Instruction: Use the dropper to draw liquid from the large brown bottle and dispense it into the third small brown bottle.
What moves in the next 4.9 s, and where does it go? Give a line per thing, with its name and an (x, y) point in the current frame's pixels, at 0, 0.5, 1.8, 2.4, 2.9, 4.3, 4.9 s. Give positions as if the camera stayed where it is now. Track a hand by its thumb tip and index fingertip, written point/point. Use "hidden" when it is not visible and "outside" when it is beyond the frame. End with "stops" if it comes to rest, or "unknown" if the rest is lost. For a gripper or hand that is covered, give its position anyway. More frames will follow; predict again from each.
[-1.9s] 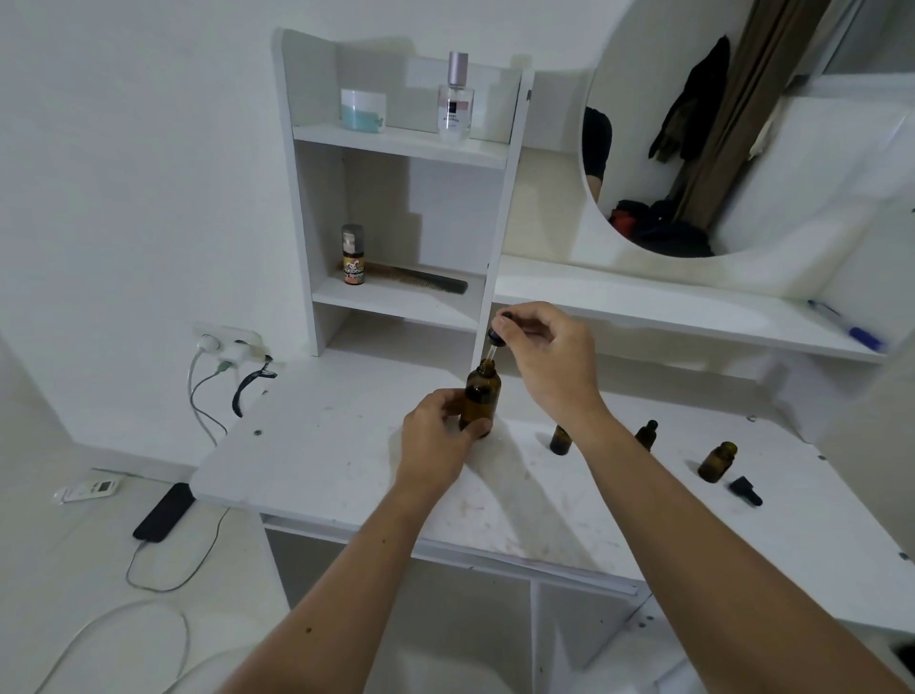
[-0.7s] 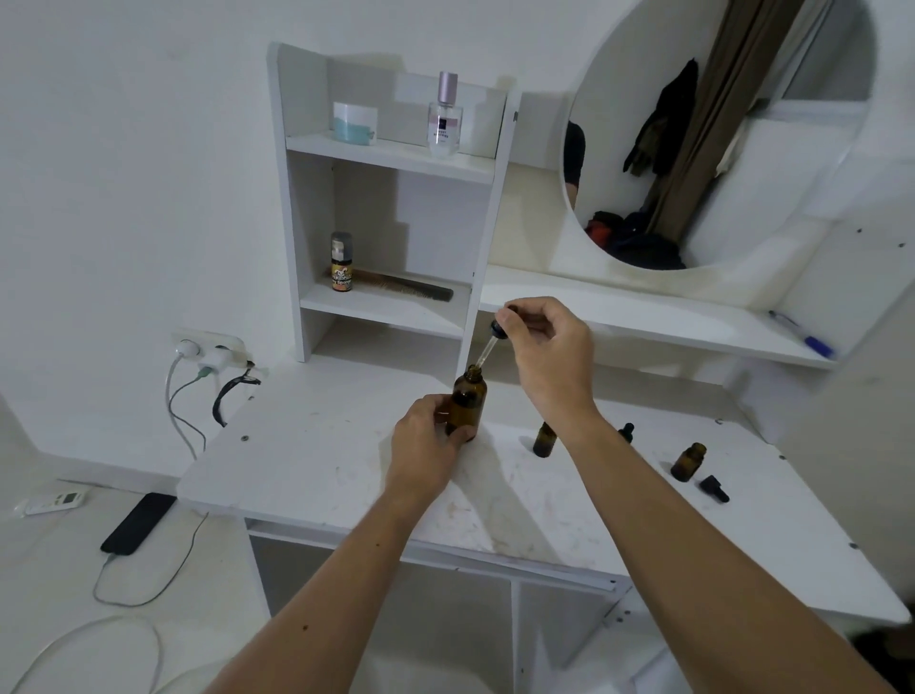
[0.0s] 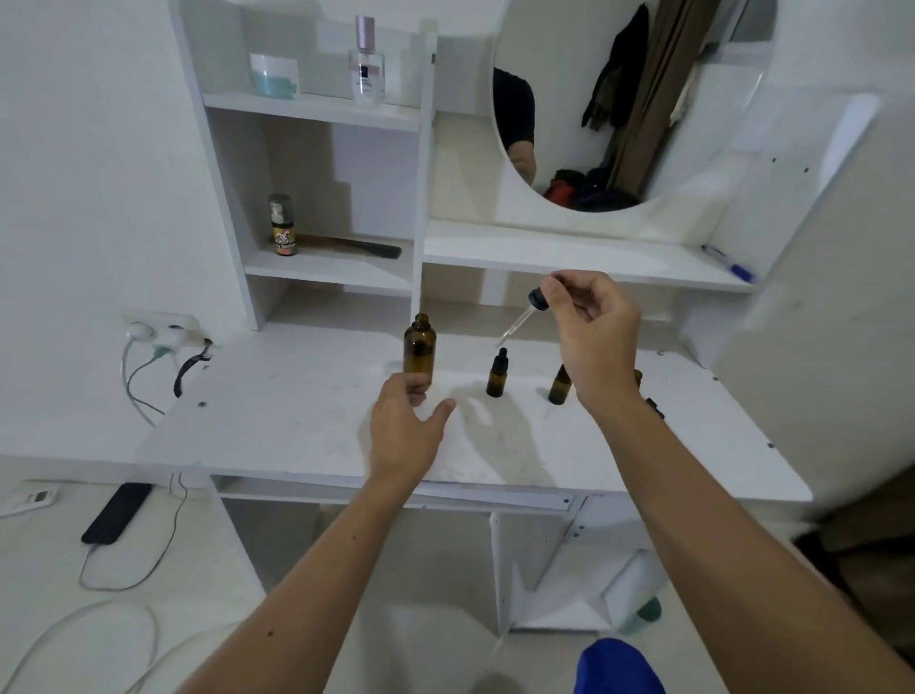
long glass dropper with black cap: (536, 301) (688, 345) (661, 346) (658, 349) (674, 331) (437, 260) (428, 289)
left hand: (453, 399)/(423, 377) (609, 435)/(586, 399) (630, 396)/(626, 380) (630, 393)/(623, 379) (629, 395)/(619, 373) (426, 391)/(390, 354) (426, 376)/(406, 351)
right hand: (552, 288)/(553, 284) (705, 332)/(710, 329) (670, 336)/(664, 334) (665, 338)/(663, 337) (680, 321)/(685, 316) (441, 245)/(446, 239) (430, 278)/(432, 270)

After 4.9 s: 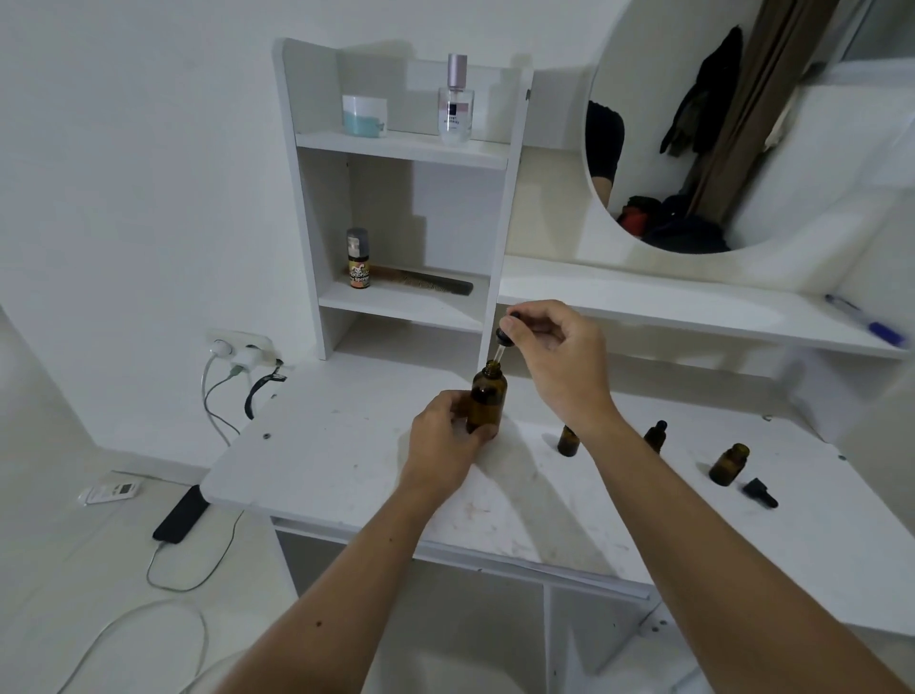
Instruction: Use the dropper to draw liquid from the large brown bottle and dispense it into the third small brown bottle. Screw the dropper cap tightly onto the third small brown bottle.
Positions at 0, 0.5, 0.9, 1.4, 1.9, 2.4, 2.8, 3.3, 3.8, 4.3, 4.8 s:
long glass dropper with black cap: (505, 336) (494, 362) stops
small black dropper cap: (758, 491) (758, 491) (758, 491) (758, 491) (758, 491) (759, 488) (764, 487) (806, 456) (777, 443) (754, 453) (748, 456)
left hand: (493, 427)/(473, 396) (491, 427)/(471, 397) (495, 429)/(467, 395) (522, 458)/(482, 426) (690, 512)/(675, 474) (746, 484)/(707, 434) (735, 471)/(728, 454) (736, 473)/(728, 456) stops
right hand: (508, 325)/(510, 316) (495, 354)/(493, 345) (514, 349)/(522, 328) (650, 394)/(658, 371) (787, 474)/(796, 455) (763, 496)/(770, 484) (779, 495)/(774, 486) (822, 467)/(811, 446) (800, 443)/(773, 434) (742, 448)/(754, 445) (758, 451)/(757, 430)

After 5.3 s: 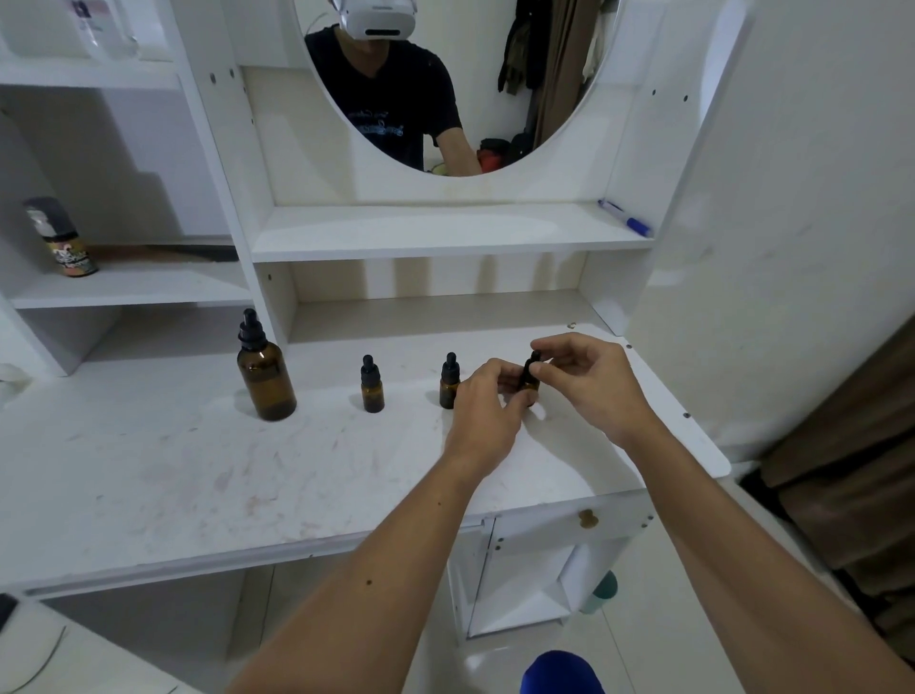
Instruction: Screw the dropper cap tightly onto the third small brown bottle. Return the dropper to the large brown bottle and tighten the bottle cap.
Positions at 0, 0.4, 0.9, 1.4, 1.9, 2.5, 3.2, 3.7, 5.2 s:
left hand: (528, 390)/(525, 375) (526, 389)/(524, 376) (529, 387)/(523, 375) (530, 390)/(524, 375) (528, 389)/(525, 376) (528, 387)/(510, 360) (348, 451)/(338, 416) (268, 411)/(228, 376) (276, 402)/(255, 373)
right hand: (535, 369)/(534, 349) (534, 372)/(533, 348) (538, 372)/(529, 357) (543, 373)/(526, 360) (534, 377)/(534, 363) (530, 378)/(531, 352) (387, 343)/(388, 312) (255, 337)/(250, 303) (247, 334)/(251, 313)

